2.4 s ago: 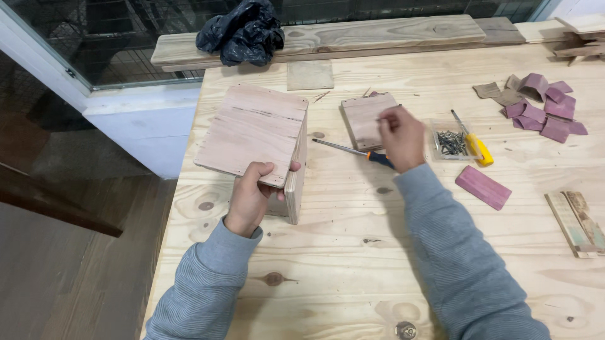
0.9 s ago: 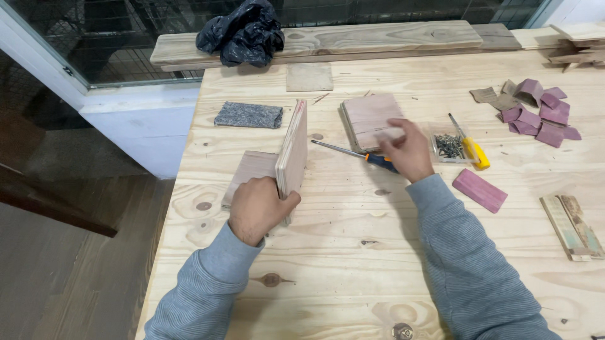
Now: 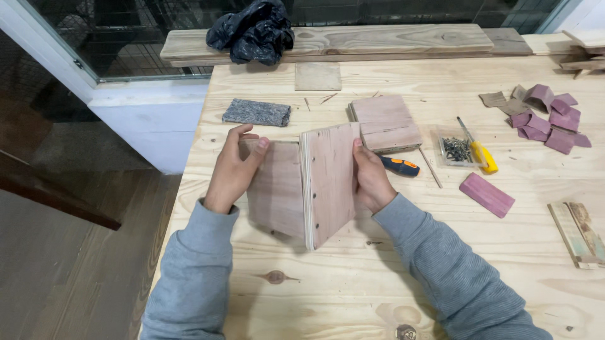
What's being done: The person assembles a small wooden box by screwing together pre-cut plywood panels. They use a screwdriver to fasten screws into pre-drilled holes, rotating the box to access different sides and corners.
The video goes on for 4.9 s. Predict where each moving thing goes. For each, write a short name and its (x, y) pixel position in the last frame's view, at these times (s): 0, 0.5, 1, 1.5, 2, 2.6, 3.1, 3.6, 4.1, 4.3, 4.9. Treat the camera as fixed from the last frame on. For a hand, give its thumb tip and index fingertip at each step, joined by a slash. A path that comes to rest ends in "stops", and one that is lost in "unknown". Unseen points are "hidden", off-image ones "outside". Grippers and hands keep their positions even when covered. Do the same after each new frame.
L-shaped plywood assembly: (304, 185) (301, 168) (306, 171) (312, 171) (305, 170) (298, 167) (295, 169) (286, 170) (283, 170) (280, 171) (281, 178)
blue and orange screwdriver: (383, 161) (389, 162) (384, 137) (418, 128) (414, 129) (407, 130) (407, 137) (397, 142) (393, 146) (389, 155) (391, 159)
small dark screw: (315, 195) (308, 151) (311, 153) (327, 152) (323, 153) (317, 150) (316, 152) (308, 152) (304, 154) (300, 154) (301, 162)
left hand: (266, 136)/(249, 126) (264, 148)/(260, 154) (278, 153)/(259, 153) (275, 152)/(266, 143) (269, 151)/(259, 139) (262, 146)/(260, 133) (261, 146)/(259, 134) (252, 146)/(244, 132) (248, 146)/(241, 132) (245, 147)/(237, 134) (248, 152)/(238, 139)
right hand: (359, 136)/(345, 143) (353, 166)/(353, 152) (410, 142)/(417, 132) (473, 109)/(486, 99) (467, 113)/(480, 103) (464, 104)/(465, 116) (447, 108)/(450, 133) (434, 129)/(433, 142) (427, 151)/(422, 144) (413, 167)/(422, 175) (418, 175)/(407, 157)

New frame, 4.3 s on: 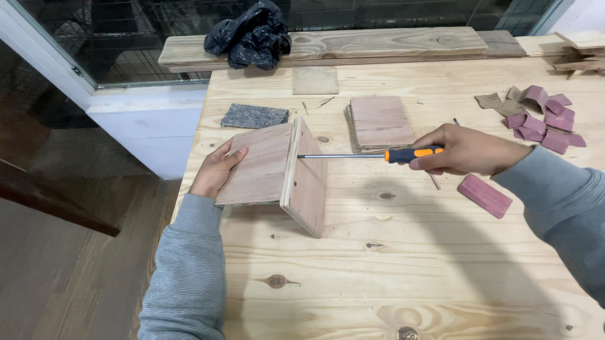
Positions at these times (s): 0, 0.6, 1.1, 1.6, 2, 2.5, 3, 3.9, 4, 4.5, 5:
blue and orange screwdriver: (387, 156) (389, 161) (390, 155) (390, 159) (390, 162) (388, 150) (391, 162) (393, 156) (389, 150) (394, 153) (394, 169)
right hand: (411, 168)/(420, 176) (416, 176)/(405, 158) (417, 168)/(407, 141) (414, 166)/(420, 179) (416, 177)/(414, 179) (432, 154)/(401, 136) (421, 184)/(400, 170) (416, 164)/(412, 169) (413, 161)/(404, 140) (438, 151)/(409, 138) (419, 190)/(405, 177)

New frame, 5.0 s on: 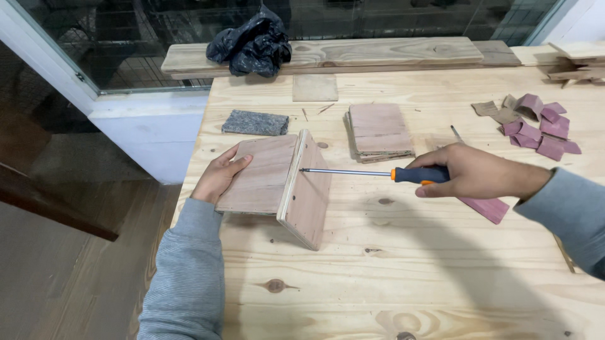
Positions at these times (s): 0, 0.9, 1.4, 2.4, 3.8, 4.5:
blue and orange screwdriver: (393, 174) (393, 162) (390, 161) (393, 168) (394, 163) (395, 168)
right hand: (418, 195)/(404, 182) (421, 171)/(409, 159) (435, 155)/(413, 145) (417, 182)/(413, 171) (464, 156)/(405, 149) (416, 182)/(410, 180)

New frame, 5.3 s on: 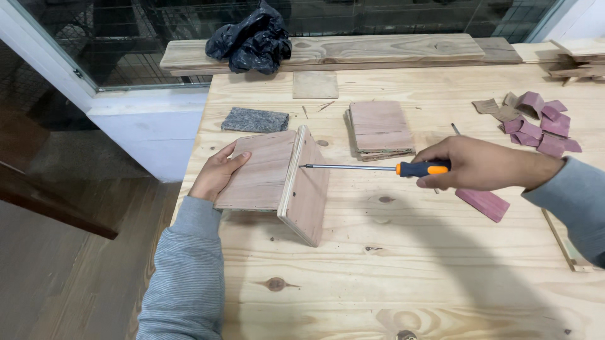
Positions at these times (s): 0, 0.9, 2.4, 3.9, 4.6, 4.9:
blue and orange screwdriver: (398, 169) (395, 156) (400, 174) (404, 170) (400, 166) (400, 167)
right hand: (421, 184)/(421, 186) (417, 162)/(412, 141) (433, 186)/(407, 176) (429, 166)/(416, 182) (437, 182)/(436, 160) (435, 147)/(445, 185)

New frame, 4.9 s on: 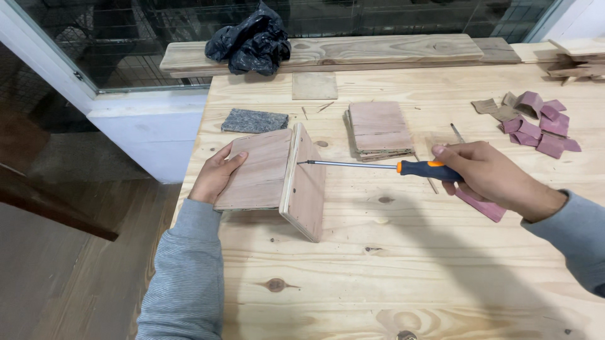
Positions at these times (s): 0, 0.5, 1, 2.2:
blue and orange screwdriver: (399, 167) (401, 163) (404, 155) (356, 171)
right hand: (434, 147)/(444, 184) (451, 140)/(443, 145) (460, 137)/(462, 119) (360, 179)/(364, 168)

